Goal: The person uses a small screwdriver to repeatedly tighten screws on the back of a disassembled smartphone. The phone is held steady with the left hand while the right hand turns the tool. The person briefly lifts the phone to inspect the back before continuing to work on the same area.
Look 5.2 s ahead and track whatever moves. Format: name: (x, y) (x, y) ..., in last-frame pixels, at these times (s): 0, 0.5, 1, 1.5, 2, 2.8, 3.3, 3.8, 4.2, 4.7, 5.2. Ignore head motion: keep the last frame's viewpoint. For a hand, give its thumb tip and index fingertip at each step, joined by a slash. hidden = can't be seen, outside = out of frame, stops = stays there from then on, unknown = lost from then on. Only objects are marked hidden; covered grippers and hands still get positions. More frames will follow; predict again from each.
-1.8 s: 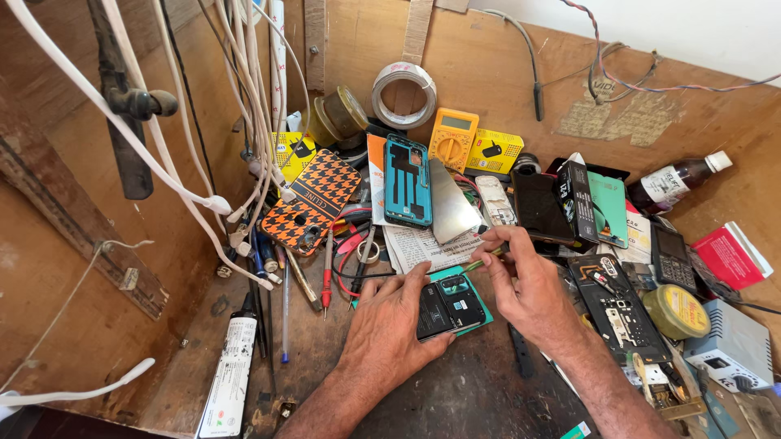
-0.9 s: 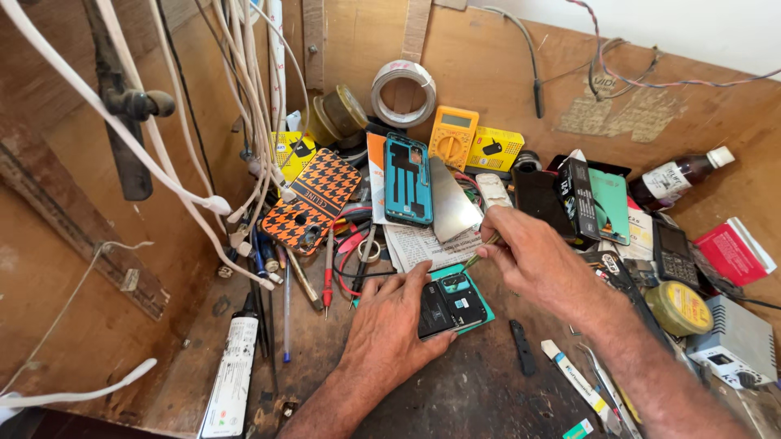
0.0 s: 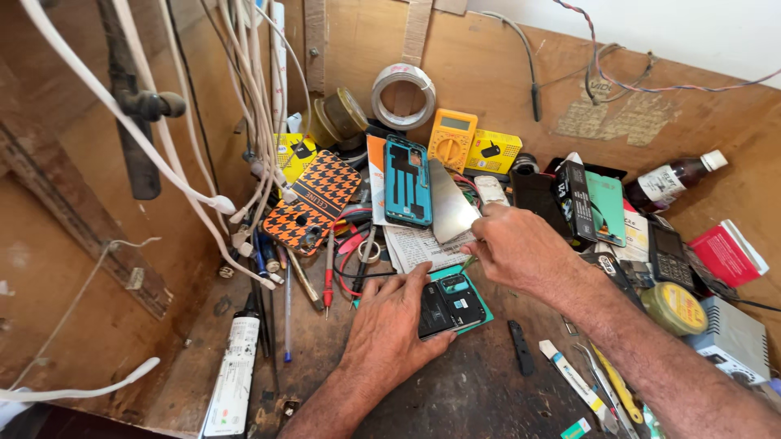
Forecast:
small yellow-green screwdriver with black cap: (477, 252) (478, 248) (476, 246) (479, 246) (477, 251) (473, 252) (474, 247) (476, 250) (519, 230) (590, 259) (555, 276)
opened black smartphone without back cover: (444, 306) (443, 306) (442, 304) (443, 304) (444, 303) (444, 303) (444, 302) (444, 303) (447, 302) (462, 300) (464, 300)
left hand: (448, 341)/(421, 262) (446, 343)/(422, 262) (446, 340)/(422, 262) (446, 341)/(423, 263) (447, 340)/(423, 263) (446, 340)/(421, 262) (446, 340)/(425, 262) (448, 339)/(426, 261) (451, 337)/(423, 257) (468, 332)/(446, 254) (466, 334)/(437, 261)
right hand: (471, 251)/(490, 249) (467, 264)/(478, 248) (478, 260)/(482, 247) (475, 260)/(483, 247) (468, 252)/(485, 245) (466, 251)/(482, 245) (468, 258)/(490, 246) (471, 258)/(489, 249) (505, 227)/(512, 218) (593, 255)/(591, 253) (536, 280)/(540, 279)

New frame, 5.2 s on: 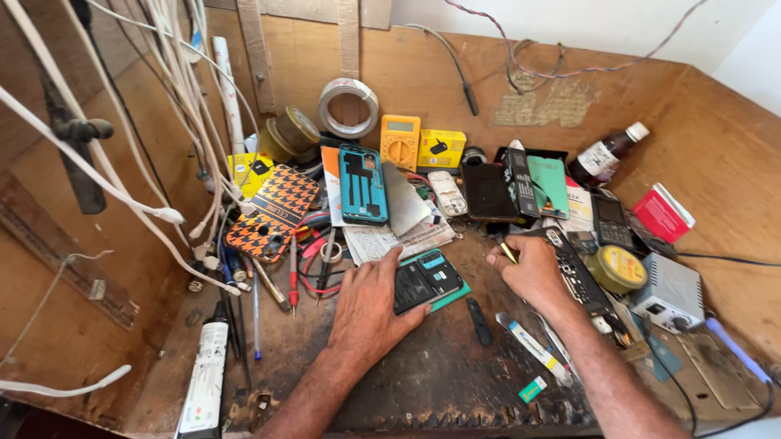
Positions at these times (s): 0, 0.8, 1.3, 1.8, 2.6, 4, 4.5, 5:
small yellow-green screwdriver with black cap: (508, 251) (482, 243) (443, 261) (444, 263) (449, 257) (459, 249) stops
right hand: (491, 257)/(495, 256) (463, 248)/(475, 252) (429, 267)/(435, 260) (429, 270)/(433, 263) (431, 265)/(437, 264) (459, 244)/(464, 225) (457, 246)/(460, 226) (454, 247)/(457, 227)

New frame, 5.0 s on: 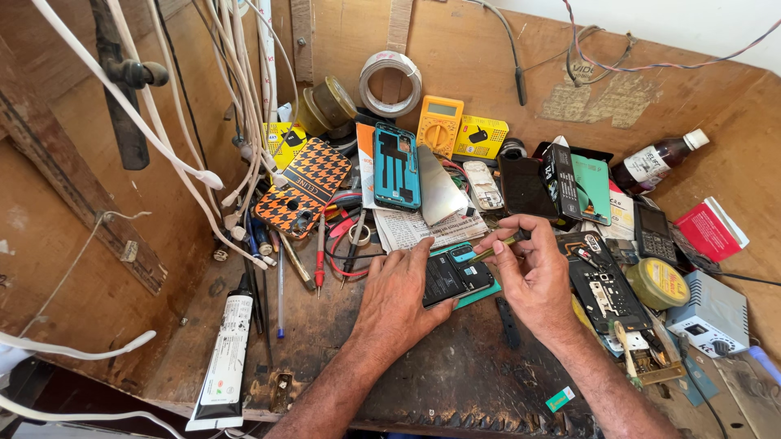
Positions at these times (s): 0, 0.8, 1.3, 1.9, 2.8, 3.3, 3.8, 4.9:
small yellow-green screwdriver with black cap: (499, 246) (502, 242) (496, 247) (486, 242) stops
right hand: (497, 244)/(503, 223) (500, 240)/(507, 220) (494, 247)/(500, 227) (478, 241)/(488, 228) (473, 246)/(490, 236) (473, 251)/(484, 234) (474, 243)/(493, 234) (471, 241)/(488, 234)

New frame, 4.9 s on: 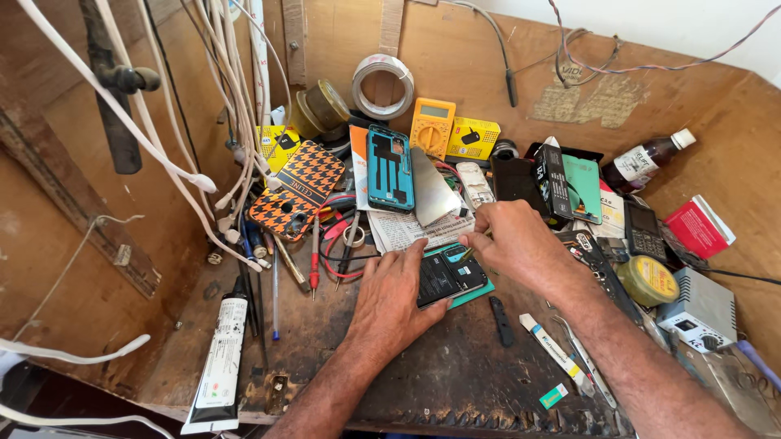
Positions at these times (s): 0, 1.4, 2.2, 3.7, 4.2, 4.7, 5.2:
small yellow-green screwdriver with black cap: (473, 248) (517, 254) (498, 253) (506, 216) (494, 239) stops
right hand: (463, 242)/(480, 235) (495, 261)/(508, 262) (478, 255)/(480, 254) (495, 226)/(491, 216) (493, 238)/(496, 214) stops

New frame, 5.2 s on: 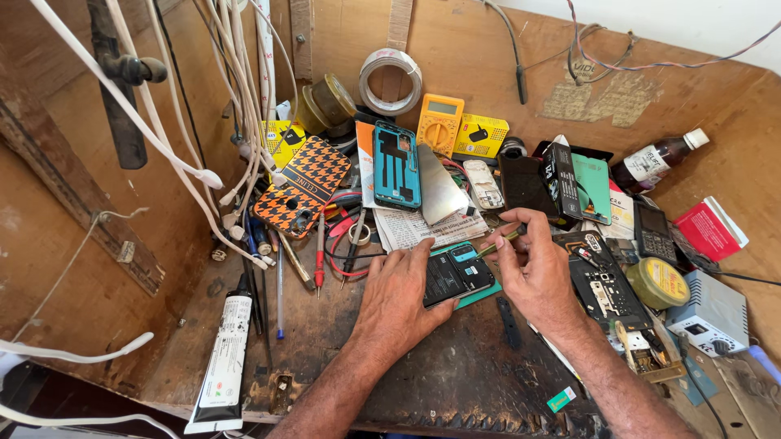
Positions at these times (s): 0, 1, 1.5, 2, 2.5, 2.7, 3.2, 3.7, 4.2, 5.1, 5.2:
small yellow-green screwdriver with black cap: (503, 240) (489, 239) (494, 232) (489, 236) (494, 232) (496, 230) (517, 220) (526, 250) (516, 248) (505, 271) (505, 272)
right hand: (500, 239)/(506, 217) (485, 239)/(510, 236) (492, 239)/(502, 229) (481, 239)/(503, 233) (490, 239)/(502, 231) (483, 236)/(494, 222) (507, 210)/(512, 220) (507, 254)/(513, 254) (500, 255)/(507, 253) (496, 280)/(500, 266) (497, 282)/(503, 271)

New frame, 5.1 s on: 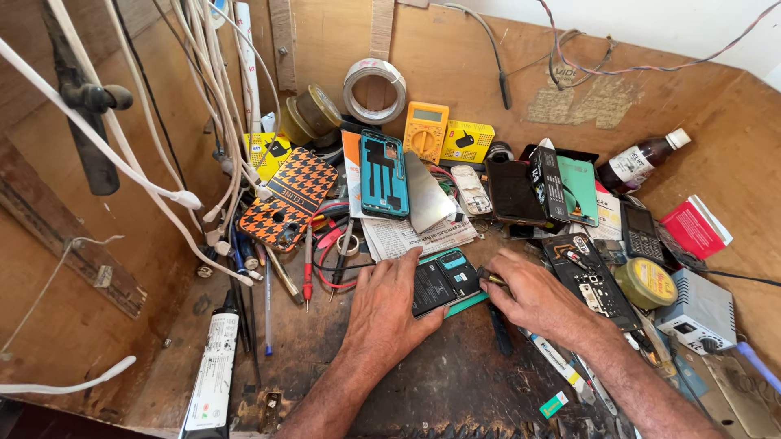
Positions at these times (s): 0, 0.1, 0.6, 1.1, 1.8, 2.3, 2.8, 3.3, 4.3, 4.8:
small yellow-green screwdriver with black cap: (493, 278) (493, 279) (494, 280) (501, 275) (498, 273) (505, 264) (526, 247) (515, 258) (514, 268) (509, 267)
right hand: (484, 287)/(488, 274) (485, 290)/(491, 278) (484, 290)/(496, 281) (482, 284)/(491, 279) (478, 284)/(487, 277) (483, 268)/(488, 272) (514, 256)/(507, 247) (522, 258)/(524, 236) (515, 269)/(522, 241) (506, 263)/(508, 240)

